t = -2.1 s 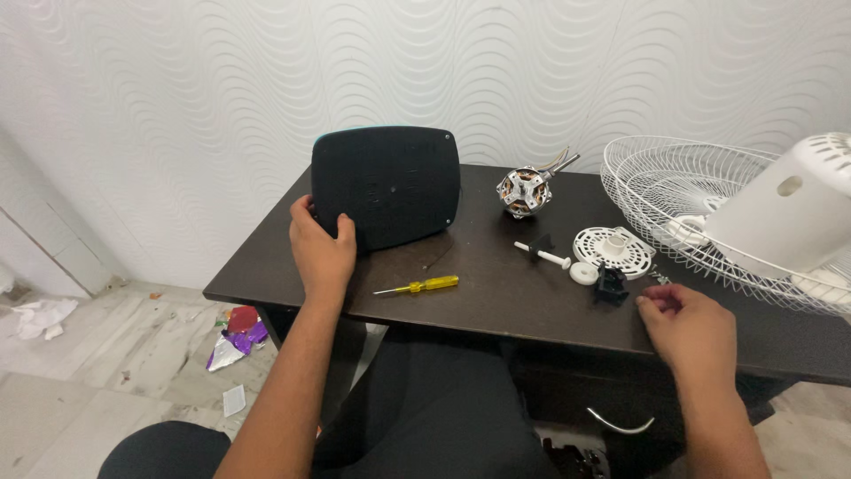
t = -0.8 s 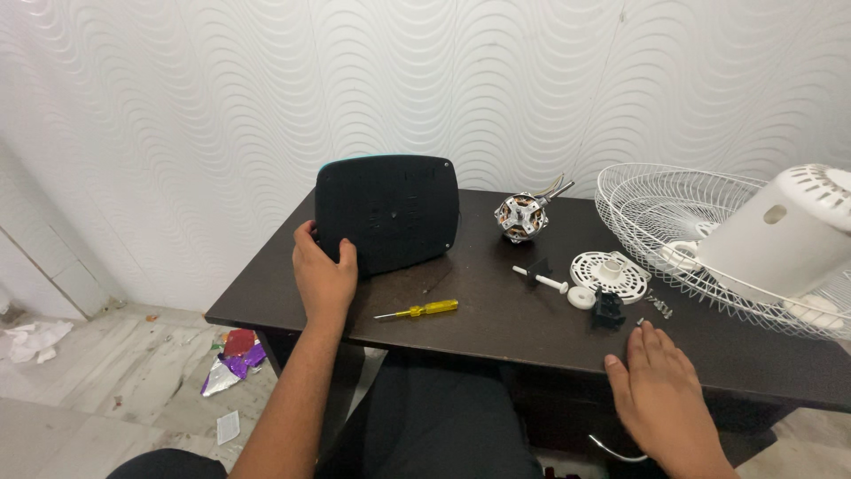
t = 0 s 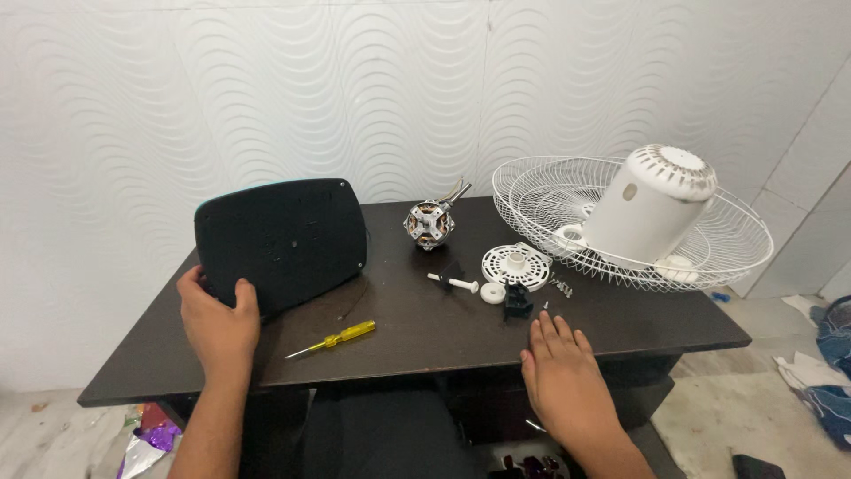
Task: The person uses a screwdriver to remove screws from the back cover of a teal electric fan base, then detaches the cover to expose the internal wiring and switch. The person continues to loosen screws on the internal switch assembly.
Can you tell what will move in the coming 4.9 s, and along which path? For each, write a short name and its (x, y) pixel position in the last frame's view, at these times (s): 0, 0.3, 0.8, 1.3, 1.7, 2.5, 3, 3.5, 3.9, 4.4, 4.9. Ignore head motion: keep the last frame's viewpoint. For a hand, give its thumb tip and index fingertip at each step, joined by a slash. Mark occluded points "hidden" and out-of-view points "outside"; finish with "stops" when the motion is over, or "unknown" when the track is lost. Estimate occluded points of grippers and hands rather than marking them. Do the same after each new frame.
yellow screwdriver: (334, 341) (334, 341) (334, 341) (334, 341) (334, 341) (334, 341) (334, 341) (334, 341) (334, 336) (363, 286) (372, 281)
left hand: (244, 284)/(198, 272) (243, 283)/(198, 271) (245, 284)/(201, 273) (244, 283)/(201, 272) (243, 284)/(198, 274) (243, 283)/(196, 273) (240, 283)/(194, 274) (240, 280)/(193, 276) (239, 280)/(203, 288) (246, 294)/(206, 284) (222, 294)/(180, 283)
right hand: (524, 355)/(536, 322) (523, 344)/(536, 314) (534, 328)/(543, 305) (541, 323)/(549, 302) (540, 320)/(550, 300) (533, 350)/(547, 319) (495, 371)/(522, 336) (431, 344)/(429, 337) (361, 338)/(361, 323) (380, 294)/(391, 289) (383, 288)/(376, 274)

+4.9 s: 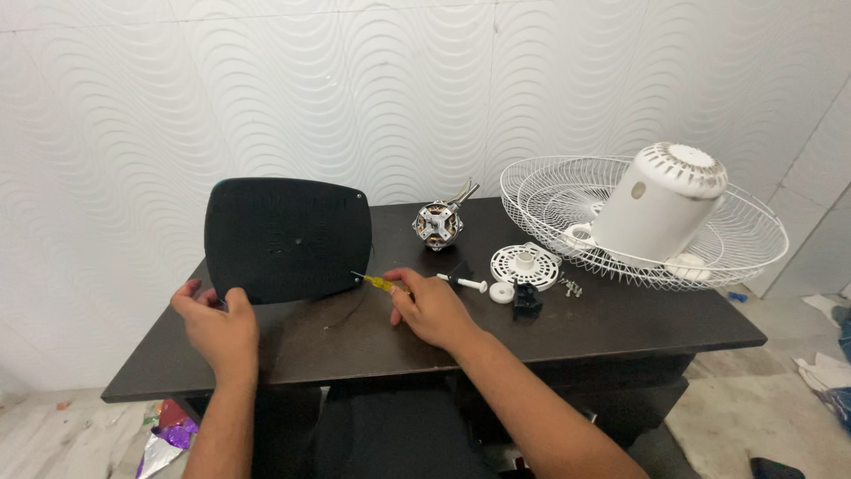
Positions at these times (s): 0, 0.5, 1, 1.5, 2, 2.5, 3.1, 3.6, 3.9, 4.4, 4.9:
teal fan base with black cover: (289, 239) (290, 226) (287, 233) (289, 240) (298, 234) (301, 235) (300, 237) (307, 235) stops
yellow screwdriver: (382, 283) (383, 294) (378, 295) (379, 297) (379, 295) (378, 302) (380, 297) (381, 300) (380, 300) (380, 296) (385, 291)
left hand: (234, 296)/(195, 284) (230, 272)/(188, 264) (267, 284)/(182, 256) (262, 283)/(195, 264) (312, 320)/(265, 286) (313, 320)/(274, 290) (318, 324)/(280, 299) (316, 318)/(282, 290) (316, 320)/(282, 293) stops
right hand: (393, 291)/(386, 276) (387, 304)/(380, 287) (386, 301)/(380, 291) (386, 300)/(382, 293) (387, 299)/(383, 293) (382, 315)/(382, 300) (386, 298)/(389, 299) (386, 309)/(387, 298) (384, 309)/(389, 296) (381, 305)/(383, 288) (383, 300)/(391, 291)

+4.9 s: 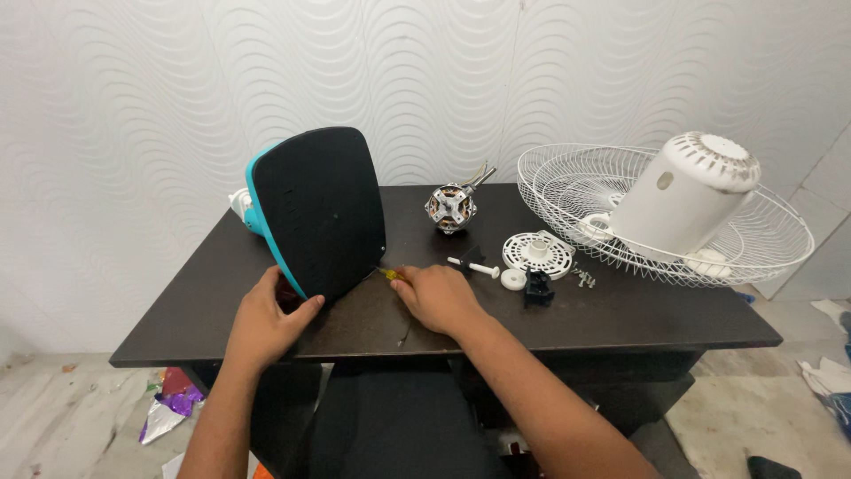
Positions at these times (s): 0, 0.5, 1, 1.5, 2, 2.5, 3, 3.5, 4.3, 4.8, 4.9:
teal fan base with black cover: (318, 213) (317, 209) (297, 215) (296, 215) (298, 216) (302, 214) (299, 217) (293, 217) (301, 214) stops
yellow screwdriver: (394, 274) (387, 277) (387, 275) (383, 276) (380, 264) (385, 281) (374, 273) (367, 274) (358, 292) stops
left hand: (319, 302)/(291, 273) (312, 295)/(284, 262) (311, 292)/(265, 252) (308, 288)/(261, 245) (305, 292)/(268, 251) (306, 294)/(266, 256) (308, 294)/(269, 257) (302, 285)/(255, 246) (299, 294)/(273, 260) (302, 300)/(283, 260) (305, 302)/(285, 261)
right hand: (392, 282)/(400, 274) (392, 284)/(393, 275) (394, 280)/(393, 271) (390, 279)/(388, 271) (394, 268)/(383, 258) (385, 291)/(383, 274) (375, 284)/(382, 272) (371, 277)/(377, 275) (363, 297)/(362, 282) (362, 287)/(364, 286) (363, 289)/(364, 286)

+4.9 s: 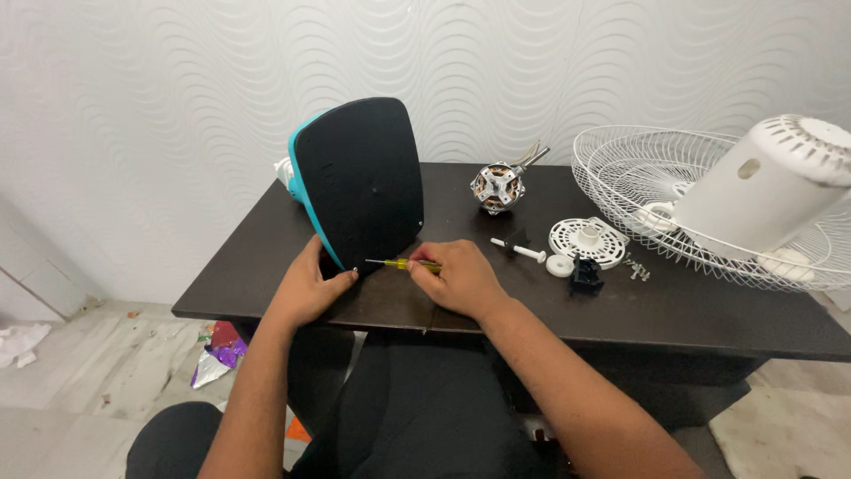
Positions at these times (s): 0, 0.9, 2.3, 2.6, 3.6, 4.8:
teal fan base with black cover: (358, 184) (351, 183) (347, 188) (348, 187) (348, 200) (350, 186)
right hand: (410, 266)/(412, 262) (409, 270)/(415, 270) (402, 282)/(397, 274) (399, 273)/(414, 273) (404, 286)/(409, 270) (404, 285)/(399, 271)

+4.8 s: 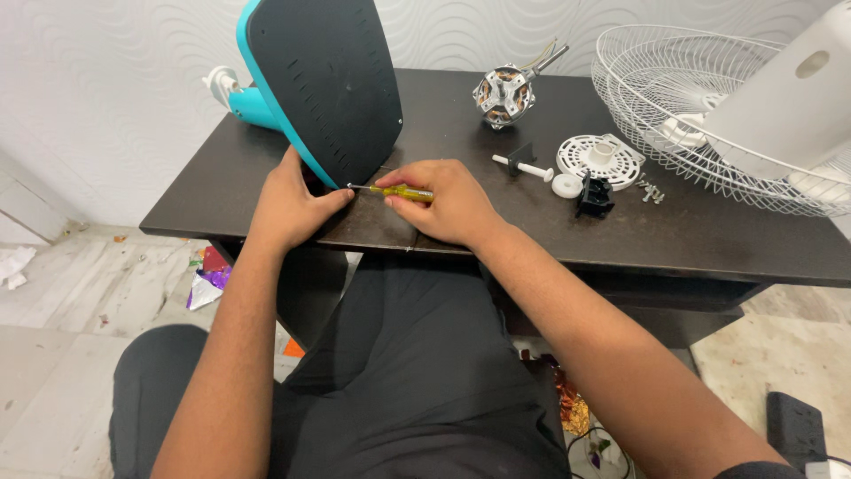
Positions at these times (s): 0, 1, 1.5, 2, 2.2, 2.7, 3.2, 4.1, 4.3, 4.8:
teal fan base with black cover: (323, 84) (329, 85) (328, 81) (330, 83) (333, 84) (337, 86) (340, 84) stops
yellow screwdriver: (392, 192) (397, 193) (384, 188) (381, 184) (379, 185) (375, 186) (377, 188) (416, 159) (413, 180) (437, 170)
right hand: (387, 202)/(381, 186) (394, 192)/(392, 190) (385, 203)/(373, 184) (382, 194)/(387, 184) (379, 193)/(384, 179) (376, 195)/(377, 179) (382, 198)/(381, 182) (417, 170)/(419, 157) (405, 193)/(412, 174) (357, 193)/(367, 186)

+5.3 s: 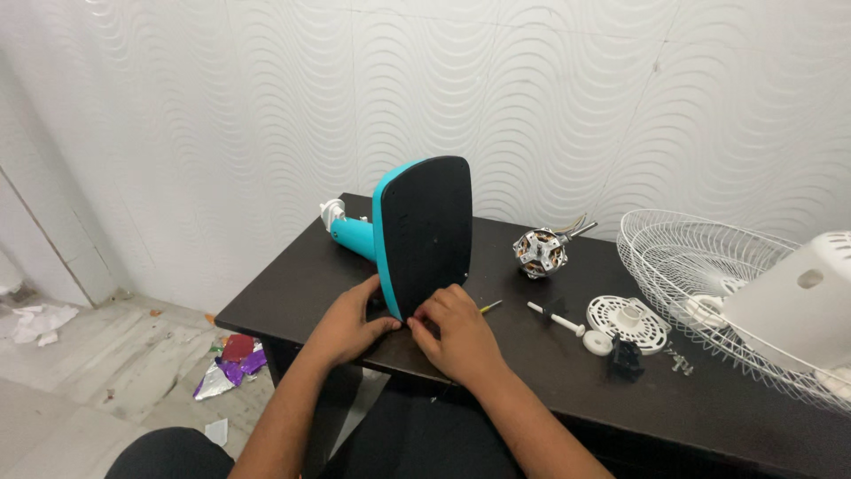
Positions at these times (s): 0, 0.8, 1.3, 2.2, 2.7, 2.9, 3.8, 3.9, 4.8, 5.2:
teal fan base with black cover: (423, 236) (422, 235) (423, 234) (405, 237) (388, 232) (387, 230) (371, 237) (373, 235) (386, 233) (384, 240)
yellow screwdriver: (485, 309) (485, 309) (485, 309) (485, 309) (485, 309) (485, 309) (485, 309) (485, 309) (470, 321) (463, 314)
small silver cover screw: (410, 319) (412, 323) (413, 322) (463, 302) (752, 388) (751, 385) (728, 384) (717, 381) (707, 378) (707, 378)
left hand: (399, 326)/(390, 271) (396, 329)/(389, 279) (395, 319)/(393, 278) (393, 314)/(374, 271) (372, 307)/(344, 266) (376, 305)/(345, 267) (357, 309)/(332, 276) (357, 307)/(333, 271) (351, 274)/(309, 256) (373, 294)/(346, 270)
right hand: (409, 322)/(419, 319) (413, 328)/(422, 320) (414, 328)/(421, 318) (462, 308)/(457, 294) (748, 387)/(749, 385) (740, 386)/(749, 389) (717, 392)/(733, 387) (720, 387)/(737, 389) (446, 333)/(474, 319) (448, 339)/(463, 321)

